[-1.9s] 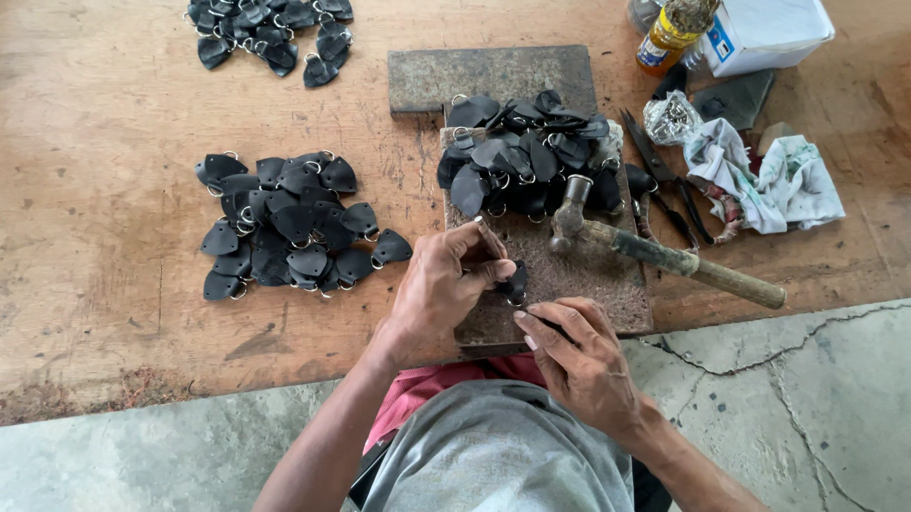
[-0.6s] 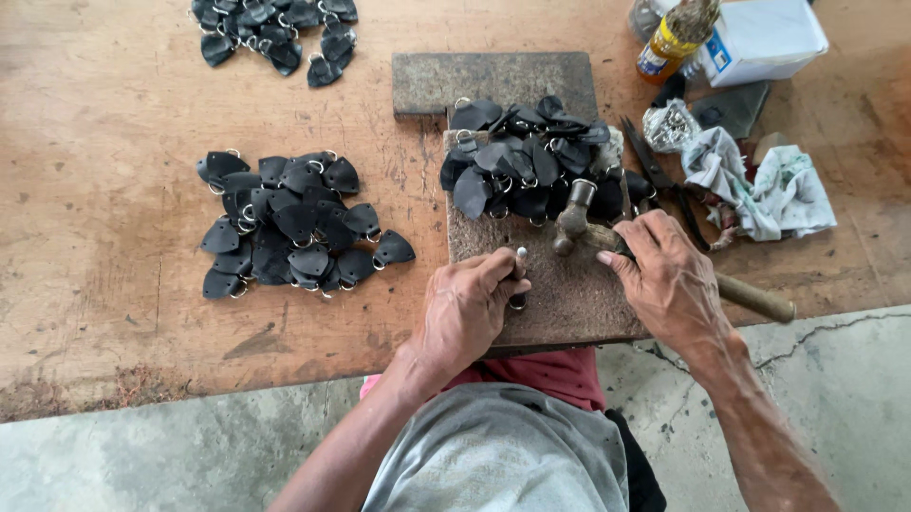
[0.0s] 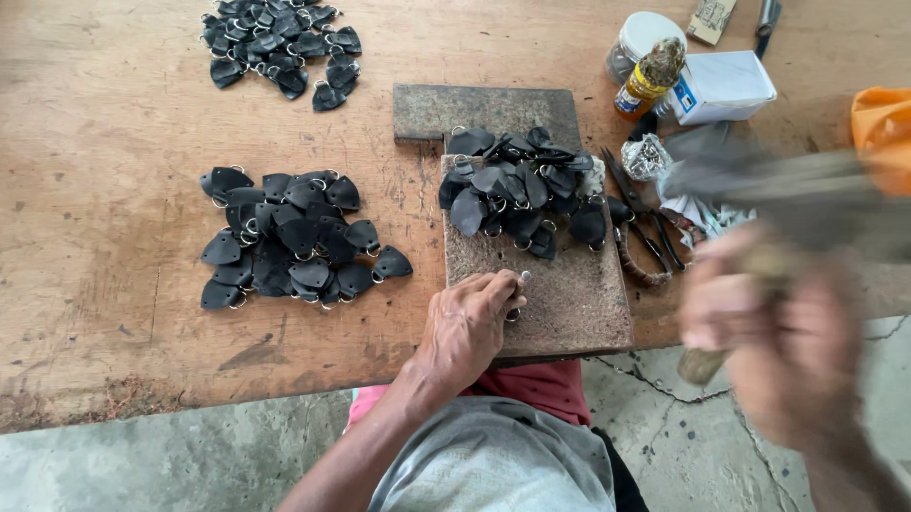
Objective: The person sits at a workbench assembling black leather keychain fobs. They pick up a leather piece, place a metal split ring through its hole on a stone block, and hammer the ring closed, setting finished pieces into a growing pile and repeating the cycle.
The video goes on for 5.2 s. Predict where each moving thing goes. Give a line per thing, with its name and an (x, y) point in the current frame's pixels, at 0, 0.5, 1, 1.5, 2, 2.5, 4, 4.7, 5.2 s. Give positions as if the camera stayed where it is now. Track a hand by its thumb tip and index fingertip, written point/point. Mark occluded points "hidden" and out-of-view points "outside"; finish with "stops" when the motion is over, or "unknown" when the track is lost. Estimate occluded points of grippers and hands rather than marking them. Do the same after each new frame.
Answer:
ball-peen hammer with wooden handle: (769, 256) (841, 334) (862, 310) (637, 300) (644, 284) (595, 298) (639, 295) stops
thin metal punch: (521, 284) (525, 283) (526, 283) (447, 261) (479, 271) (499, 293) (496, 286) (384, 255) (394, 261)
black leather fob with metal ring: (512, 310) (514, 310) (513, 312) (491, 284) (494, 296) (498, 307) (500, 298) (409, 265) (409, 265)
black leather fob with metal ring: (467, 212) (467, 212) (467, 212) (467, 212) (467, 212) (467, 212) (467, 212) (463, 211) (501, 296)
left hand: (519, 295)/(513, 290) (515, 294)/(516, 286) (515, 297)/(514, 289) (458, 258)/(467, 264) (488, 294)/(487, 291) (495, 298)/(502, 283) (508, 325)/(493, 283) (422, 291)/(386, 246) (414, 287)/(412, 281)
right hand: (706, 284)/(679, 264) (864, 322)/(826, 293) outside/(888, 287) (601, 305)/(599, 255) (625, 299)/(614, 271) (601, 318)/(595, 274) (533, 297)/(528, 277) (483, 231)/(485, 220) (499, 283)/(482, 285)

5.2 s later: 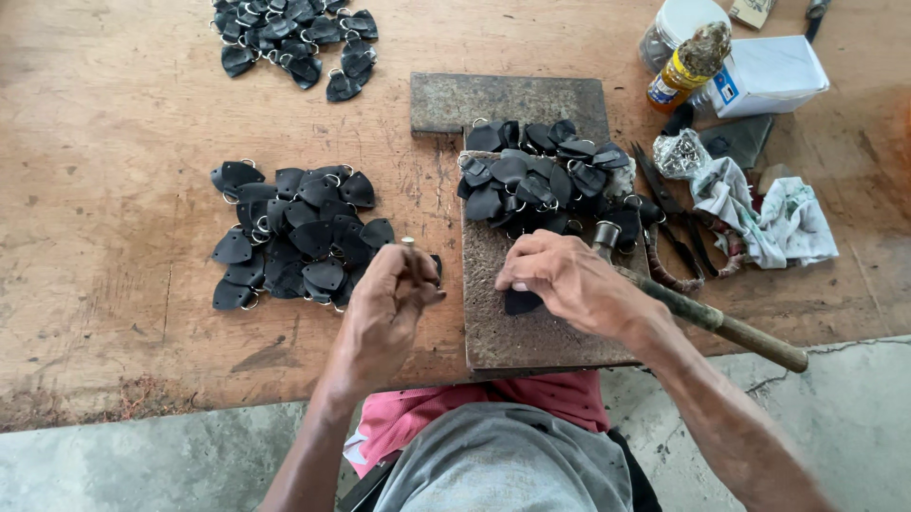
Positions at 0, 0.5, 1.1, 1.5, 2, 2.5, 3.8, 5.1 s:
ball-peen hammer with wooden handle: (672, 302) (672, 302) (667, 296) (665, 295) (664, 297) (658, 293) (624, 300) (661, 303)
thin metal punch: (410, 259) (473, 273) (486, 258) (494, 273) (505, 282) (519, 292) (483, 255) (535, 274)
left hand: (430, 285)/(428, 280) (490, 294)/(488, 277) (506, 290)/(500, 279) (507, 297)/(506, 285) (509, 298)/(505, 289) (492, 314)/(515, 289) (507, 279)/(498, 266) (528, 282)/(527, 280)
right hand: (518, 283)/(500, 284) (570, 315)/(558, 293) (644, 300)/(640, 278) (646, 297)/(645, 276) (630, 302)/(643, 259) (633, 304)/(650, 301) (595, 305)/(603, 305) (640, 301)/(623, 299)

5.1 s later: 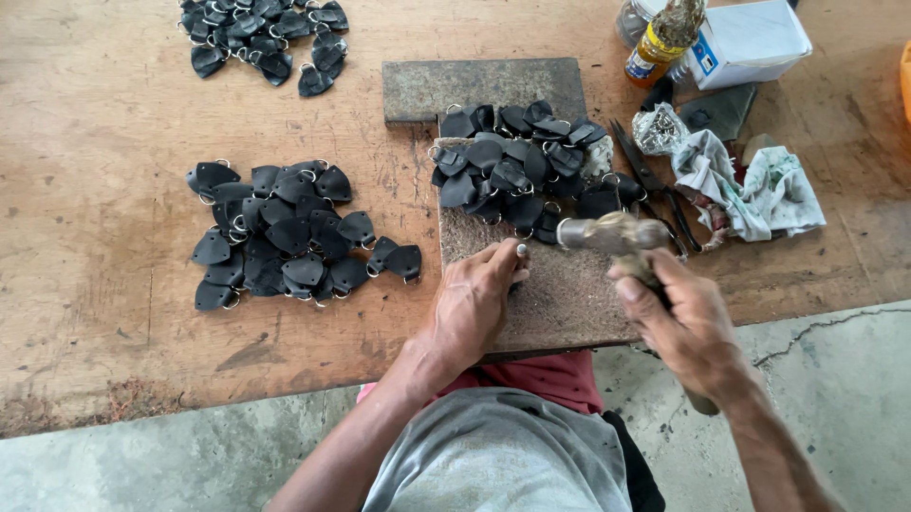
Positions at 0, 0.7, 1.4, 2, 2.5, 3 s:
ball-peen hammer with wooden handle: (643, 282) (631, 280) (627, 202) (867, 284) (648, 206) (737, 238)
thin metal punch: (520, 260) (529, 261) (497, 258) (530, 269) (497, 222) (519, 253)
left hand: (514, 268)/(511, 266) (526, 273)/(530, 263) (513, 271)/(512, 265) (521, 277)/(528, 267) (510, 260)/(508, 245) (525, 268)/(520, 258)
right hand: (625, 281)/(609, 280) (624, 310)/(632, 299) (603, 214)/(607, 190) (893, 312)/(850, 267) (628, 220)/(624, 193) (720, 267)/(709, 226)

